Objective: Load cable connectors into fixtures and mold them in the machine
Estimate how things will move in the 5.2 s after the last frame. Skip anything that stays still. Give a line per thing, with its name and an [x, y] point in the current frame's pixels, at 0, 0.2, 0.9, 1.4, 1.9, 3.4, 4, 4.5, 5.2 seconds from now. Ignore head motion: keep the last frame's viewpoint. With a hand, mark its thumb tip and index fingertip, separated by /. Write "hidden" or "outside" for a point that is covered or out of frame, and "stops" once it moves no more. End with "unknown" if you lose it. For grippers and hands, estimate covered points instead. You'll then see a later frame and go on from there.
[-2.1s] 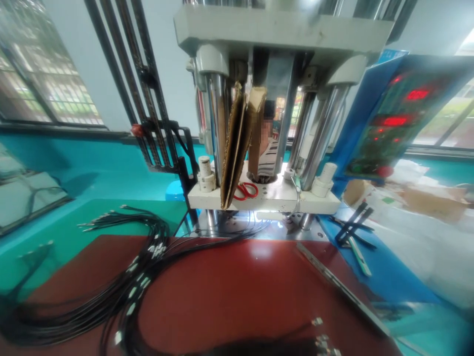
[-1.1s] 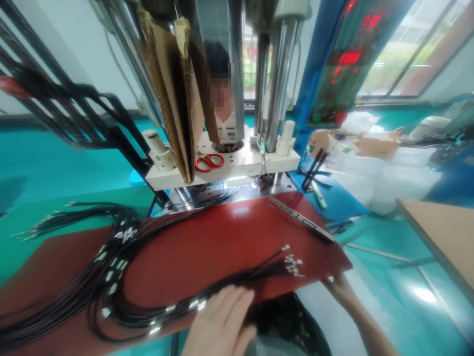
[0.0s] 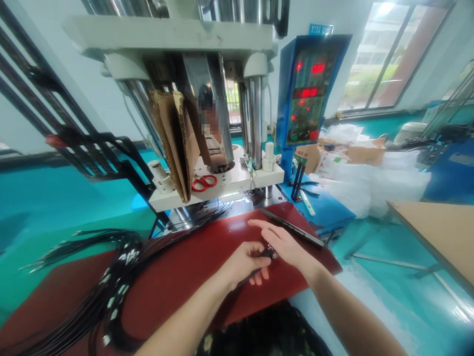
black cable bundle with metal connectors: [241, 281] [237, 286] [234, 280] [235, 296] [260, 246] [239, 293] [238, 299] [262, 251] [262, 244]
long metal fixture bar: [292, 227] [292, 227] [287, 227] [269, 230] [269, 231] [276, 233] [269, 233] [266, 232] [271, 232]
left hand: [273, 258]/[268, 260] [277, 249]/[276, 255] [267, 238]/[268, 245] [272, 255]/[269, 253] [270, 252]/[268, 252] [275, 249]/[273, 248] [275, 257]/[274, 259] [272, 252]/[272, 254] [269, 246]/[269, 252]
right hand: [263, 228]/[251, 222] [258, 228]/[248, 221] [312, 245]/[306, 243] [278, 236]/[269, 236] [277, 238]/[269, 233] [282, 238]/[274, 235] [278, 240]/[270, 236] [274, 241]/[268, 236] [278, 241]/[272, 235]

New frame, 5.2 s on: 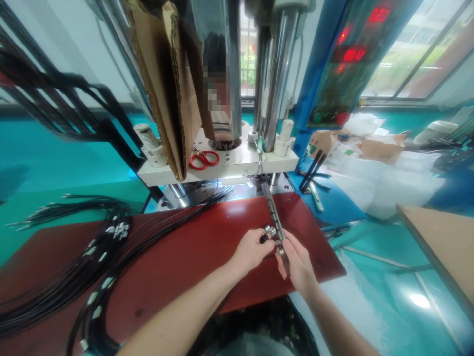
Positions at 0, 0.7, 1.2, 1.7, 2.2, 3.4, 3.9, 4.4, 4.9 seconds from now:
black cable bundle with metal connectors: [264, 237] [223, 291] [228, 289] [225, 291] [227, 290] [221, 292] [214, 297] [209, 293] [212, 294]
long metal fixture bar: [276, 225] [274, 227] [275, 226] [272, 228] [271, 230] [269, 230] stops
left hand: [272, 242]/[272, 247] [262, 229]/[262, 233] [270, 237]/[271, 245] [262, 228]/[260, 232] [267, 231]/[263, 238] [261, 222]/[253, 233] [254, 226]/[250, 228] [233, 217]/[231, 219] [244, 223]/[241, 223]
right hand: [284, 238]/[276, 229] [280, 238]/[274, 229] [282, 239]/[275, 230] [278, 239]/[272, 229] [279, 240]/[273, 231] stops

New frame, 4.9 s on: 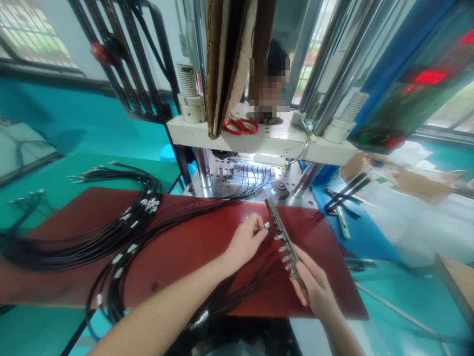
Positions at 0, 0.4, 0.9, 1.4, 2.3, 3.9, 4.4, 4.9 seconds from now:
black cable bundle with metal connectors: [224, 294] [226, 291] [225, 292] [223, 291] [223, 283] hidden hidden hidden
long metal fixture bar: [286, 245] [285, 247] [281, 247] [283, 248] [283, 247] [285, 265] stops
black cable bundle with molded connectors: [164, 222] [164, 222] [164, 222] [164, 222] [164, 222] [196, 214] [193, 214] [253, 224]
left hand: [266, 231]/[262, 229] [273, 230]/[263, 237] [271, 229]/[266, 236] [264, 225]/[260, 235] [266, 225]/[263, 230] [246, 202]/[241, 198] [236, 198]/[242, 198] [267, 208]/[275, 216]

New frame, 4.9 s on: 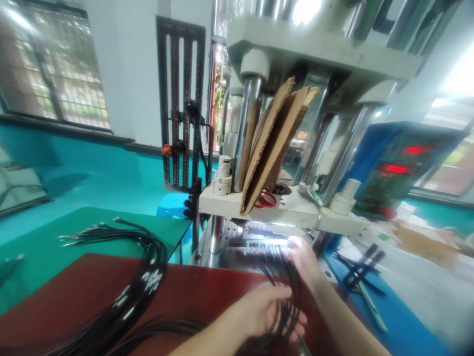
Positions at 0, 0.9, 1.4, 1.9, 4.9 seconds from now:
long metal fixture bar: [265, 245] [319, 300] [331, 317] [357, 344] [313, 300]
black cable bundle with molded connectors: [278, 314] outside outside outside hidden
clear plastic molding runner: [263, 242] [303, 283] [327, 303] [397, 296] hidden
left hand: [291, 291]/[299, 299] outside outside outside [282, 289]/[279, 297]
right hand: [293, 231]/[288, 235] [386, 331]/[380, 327] [382, 340]/[366, 325] [432, 334]/[423, 334] unknown

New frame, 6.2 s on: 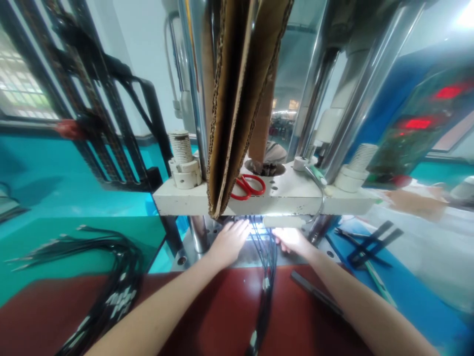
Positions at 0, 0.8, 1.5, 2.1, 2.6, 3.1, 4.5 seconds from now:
left hand: [240, 239]/[253, 228] [281, 248]/[278, 236] [276, 232]/[273, 222] [277, 234]/[275, 219] [270, 228]/[271, 222] [272, 232]/[272, 223] [263, 228]/[263, 217]
right hand: [274, 230]/[279, 242] [284, 225]/[287, 234] [275, 217]/[276, 228] unknown

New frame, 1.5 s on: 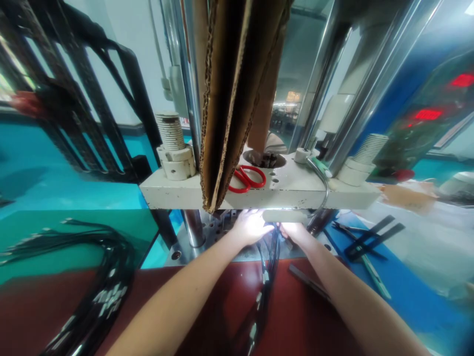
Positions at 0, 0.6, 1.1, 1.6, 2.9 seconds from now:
black cable bundle with metal connectors: [264, 287] [264, 284] [265, 281] [264, 277] [262, 283]
left hand: [274, 226]/[271, 216] [276, 228]/[274, 212] [269, 222]/[269, 216] [271, 225]/[271, 216] [261, 222]/[261, 210]

